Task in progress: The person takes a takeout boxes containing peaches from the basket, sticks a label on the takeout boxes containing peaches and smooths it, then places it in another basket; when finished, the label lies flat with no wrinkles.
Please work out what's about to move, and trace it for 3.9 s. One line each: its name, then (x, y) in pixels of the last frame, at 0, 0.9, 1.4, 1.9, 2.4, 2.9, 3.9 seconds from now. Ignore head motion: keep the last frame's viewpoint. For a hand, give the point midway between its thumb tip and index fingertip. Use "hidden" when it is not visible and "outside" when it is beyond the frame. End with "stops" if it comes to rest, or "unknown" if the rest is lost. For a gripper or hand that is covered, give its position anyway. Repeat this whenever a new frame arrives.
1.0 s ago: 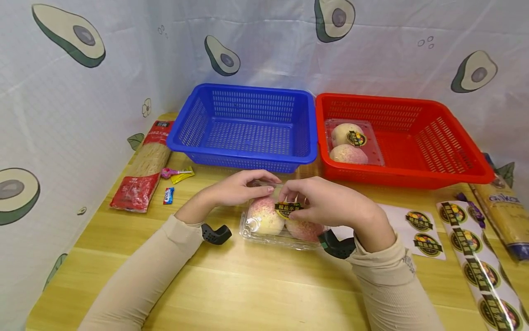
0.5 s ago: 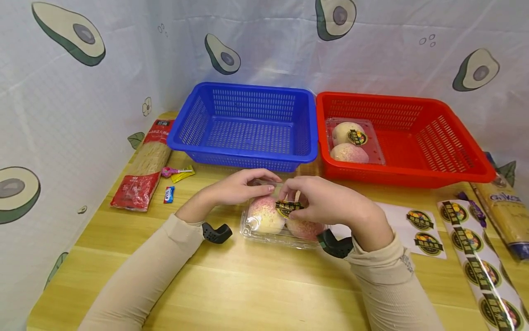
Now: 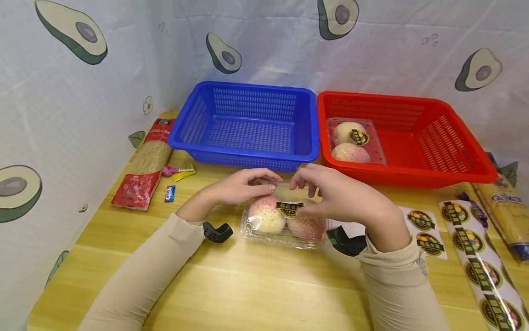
left hand: (287, 185) (288, 185) (289, 186) (289, 186) (289, 186) (290, 188) (292, 201)
right hand: (305, 204) (289, 210) (310, 209) (311, 204) (307, 210) (310, 206) (311, 205)

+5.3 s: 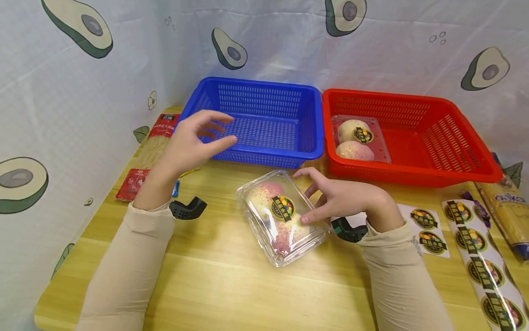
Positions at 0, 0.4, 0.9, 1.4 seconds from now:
clear plastic takeout box with two peaches: (281, 216) (279, 216) (264, 214) (253, 215)
round black and gold fruit label sticker: (282, 208) (280, 208) (264, 206) (245, 208)
left hand: (242, 130) (197, 112) (204, 121) (204, 122)
right hand: (309, 200) (300, 207) (285, 206) (266, 204)

